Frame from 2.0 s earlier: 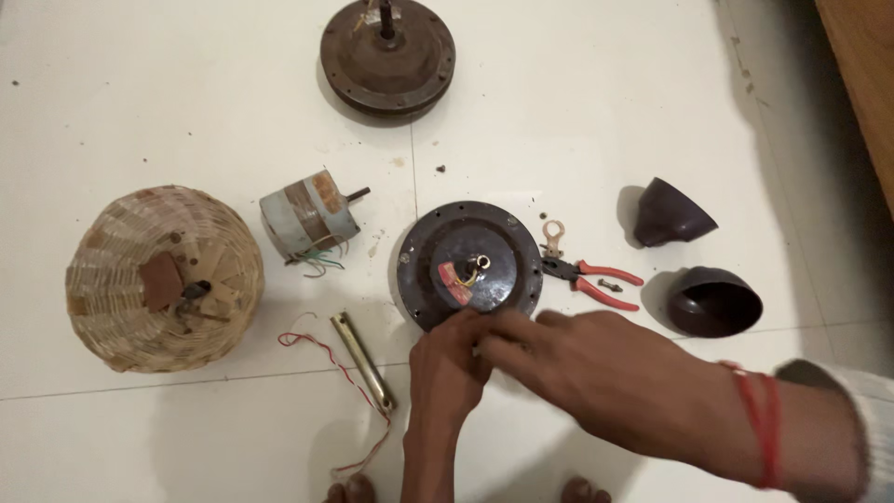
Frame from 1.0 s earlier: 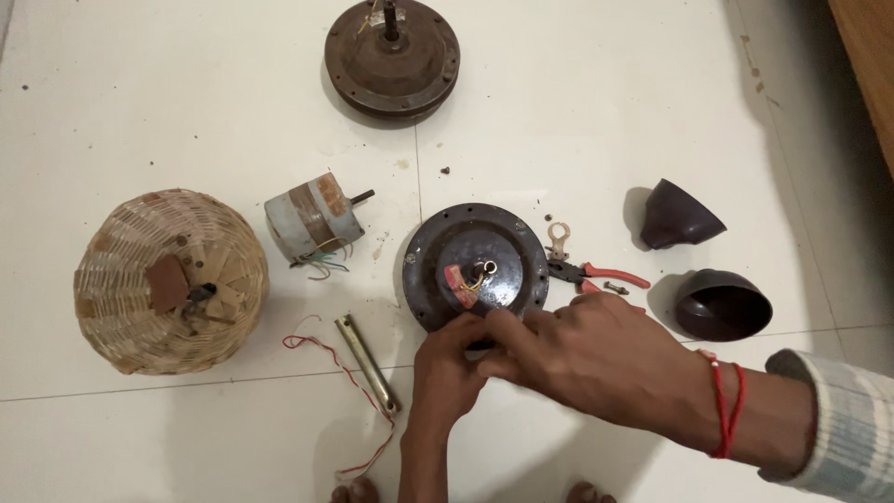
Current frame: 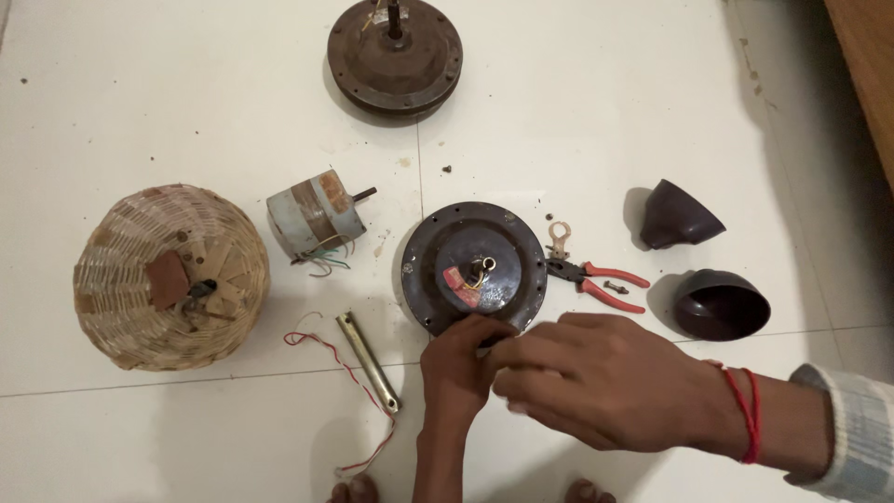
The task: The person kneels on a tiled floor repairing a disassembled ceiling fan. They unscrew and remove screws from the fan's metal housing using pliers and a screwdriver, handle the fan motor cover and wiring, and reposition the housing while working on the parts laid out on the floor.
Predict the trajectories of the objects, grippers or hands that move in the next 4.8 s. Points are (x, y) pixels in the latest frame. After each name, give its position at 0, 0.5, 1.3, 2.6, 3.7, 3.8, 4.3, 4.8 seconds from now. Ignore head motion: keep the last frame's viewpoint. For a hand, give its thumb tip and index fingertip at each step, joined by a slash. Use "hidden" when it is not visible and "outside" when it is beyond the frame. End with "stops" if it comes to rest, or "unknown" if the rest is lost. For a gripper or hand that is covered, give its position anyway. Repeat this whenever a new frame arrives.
ring-handled metal screwdriver: hidden hidden (521, 336) (519, 340) (565, 301) (578, 279) (574, 278) (543, 317)
left hand: (506, 346)/(509, 330) (500, 346)/(514, 329) (506, 343)/(508, 328) (506, 343)/(508, 329) (504, 344)/(504, 324) (502, 344)/(501, 330) (452, 328)/(439, 306) (482, 340)/(465, 312)
right hand: (519, 412)/(505, 390) (587, 363)/(503, 353) (554, 370)/(540, 349) (579, 373)/(559, 360) (587, 332)/(573, 279) (588, 302)/(586, 255) (588, 301)/(576, 257) (572, 352)/(545, 303)

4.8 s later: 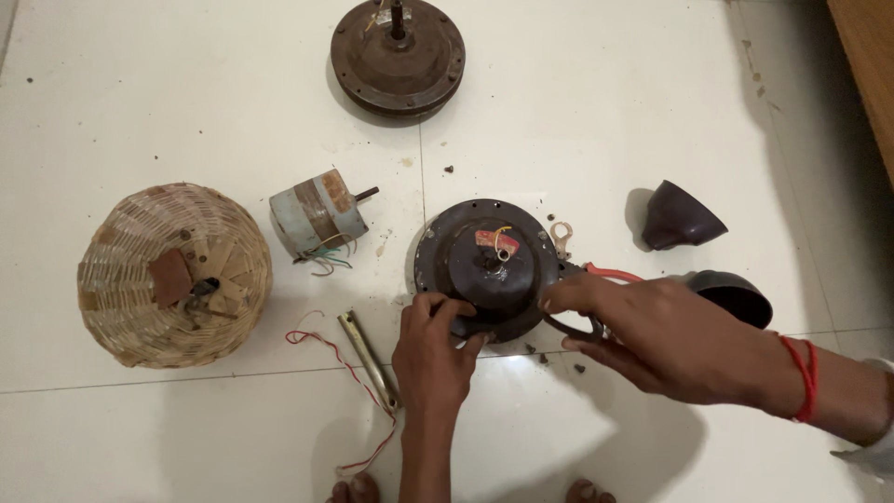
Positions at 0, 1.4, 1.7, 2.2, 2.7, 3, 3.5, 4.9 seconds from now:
ring-handled metal screwdriver: (545, 317) (548, 344) (546, 345) (544, 339) (543, 341) (549, 332) (554, 332) (536, 343)
left hand: (484, 340)/(466, 312) (490, 348)/(472, 320) (490, 347)/(471, 321) (491, 347)/(472, 321) (489, 346)/(470, 320) (496, 347)/(474, 323) (516, 343)/(506, 327) (509, 352)/(496, 328)
right hand: (573, 353)/(547, 303) (565, 377)/(552, 330) (563, 375)/(553, 332) (556, 376)/(564, 346) (548, 373)/(569, 348) (556, 360)/(574, 338) (563, 362)/(583, 339) (552, 372)/(553, 341)

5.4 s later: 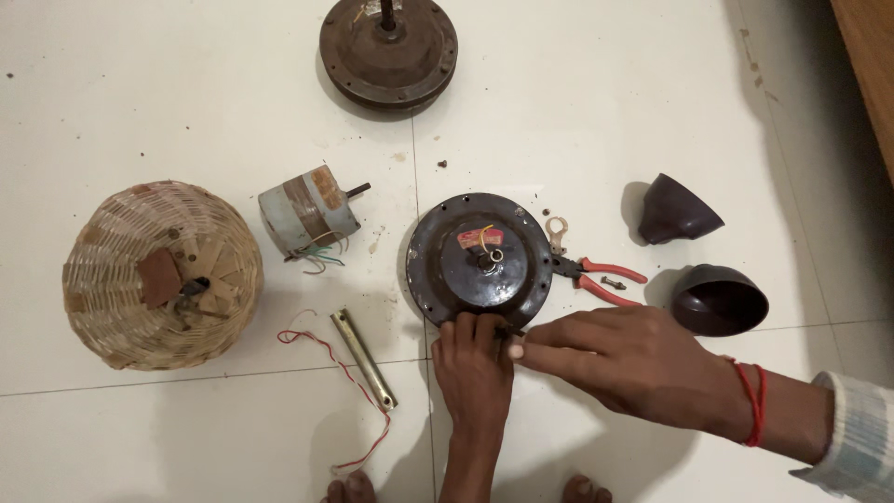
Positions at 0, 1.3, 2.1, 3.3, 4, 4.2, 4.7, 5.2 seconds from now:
ring-handled metal screwdriver: (521, 334) hidden (527, 338) (552, 334) (542, 344) (542, 342) (542, 337) hidden
right hand: (568, 363)/(527, 347) (576, 382)/(539, 358) (572, 378)/(553, 344) (542, 350)/(613, 336) (557, 368)/(557, 343) (557, 395)/(541, 364) (550, 353)/(565, 341) (560, 385)/(545, 374)

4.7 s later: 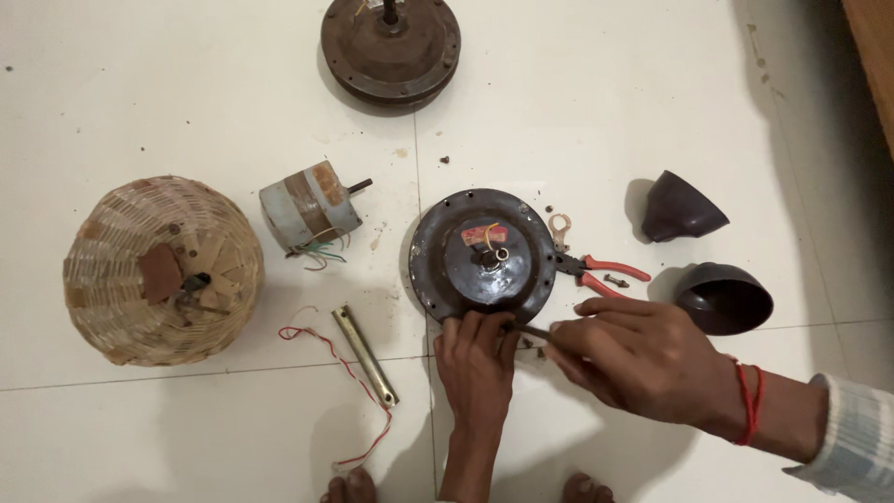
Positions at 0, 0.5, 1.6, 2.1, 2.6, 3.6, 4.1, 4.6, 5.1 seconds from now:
glossy dark fan motor housing with red label: (482, 260) (482, 259) (486, 257) (491, 258) (500, 254) stops
ring-handled metal screwdriver: (545, 335) hidden hidden (532, 364) (524, 344) (528, 330) (521, 346) (531, 326) (533, 328)
left hand: (515, 332)/(508, 316) (513, 332)/(511, 320) (507, 336)/(498, 325) (505, 336)/(495, 324) (504, 335)/(490, 318) (473, 316)/(456, 297) (479, 313)/(476, 316) (489, 319)/(472, 317) (490, 321)/(467, 317)
right hand: (553, 351)/(568, 340) (562, 383)/(547, 372) (578, 364)/(544, 340) (563, 370)/(535, 351) (544, 368)/(540, 343) (536, 352)/(540, 323) (531, 365)/(526, 343) (533, 347)/(526, 312) (526, 354)/(545, 321)

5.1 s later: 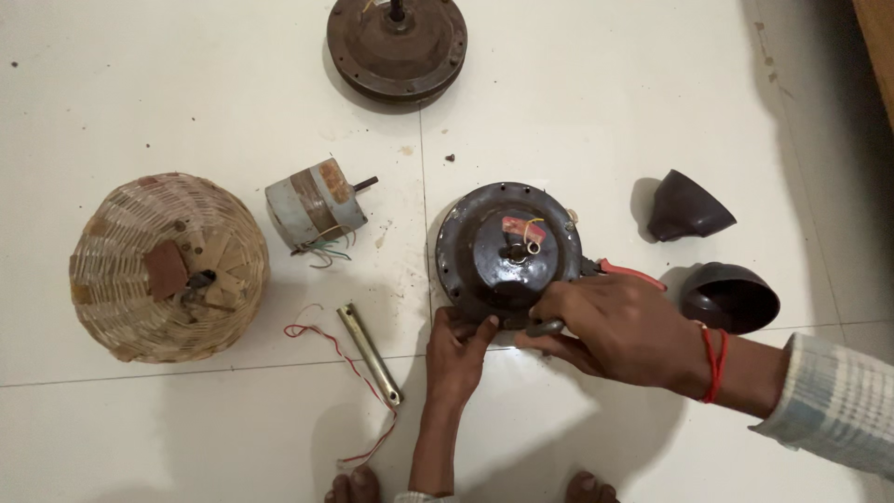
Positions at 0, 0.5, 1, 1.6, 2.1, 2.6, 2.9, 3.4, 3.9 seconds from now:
ring-handled metal screwdriver: (538, 327) (547, 328) (539, 333) (555, 322) (551, 324) (616, 278) (615, 263) (585, 306) (578, 316)
left hand: (494, 320)/(471, 315) (498, 318)/(478, 319) (498, 320)/(479, 320) (495, 315)/(478, 313) (492, 315)/(475, 314) (485, 313)/(468, 313) (393, 284)/(373, 281) (467, 306)/(463, 313) (493, 321)/(489, 324)
right hand: (531, 353)/(550, 320) (545, 349)/(556, 320) (554, 345)/(557, 323) (557, 337)/(568, 313) (546, 338)/(554, 319) (612, 283)/(638, 250) (614, 268)/(637, 240) (574, 322)/(576, 296) (572, 331)/(579, 304)

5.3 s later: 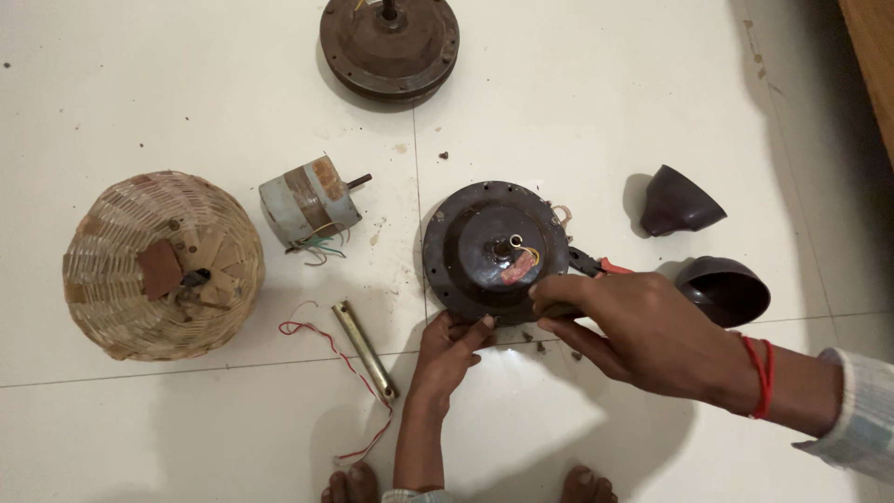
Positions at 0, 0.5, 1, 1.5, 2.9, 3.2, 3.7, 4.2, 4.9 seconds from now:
ring-handled metal screwdriver: (548, 312) (534, 322) (550, 321) hidden (531, 325) (529, 326) (517, 331) (517, 328) (517, 324)
right hand: (551, 328)/(547, 301) (542, 338)/(542, 314) (538, 324)/(551, 302) (595, 345)/(516, 330) (592, 348)/(565, 331) (585, 354)/(555, 327) (582, 375)/(557, 372) (557, 393)/(589, 379) (525, 322)/(562, 349)

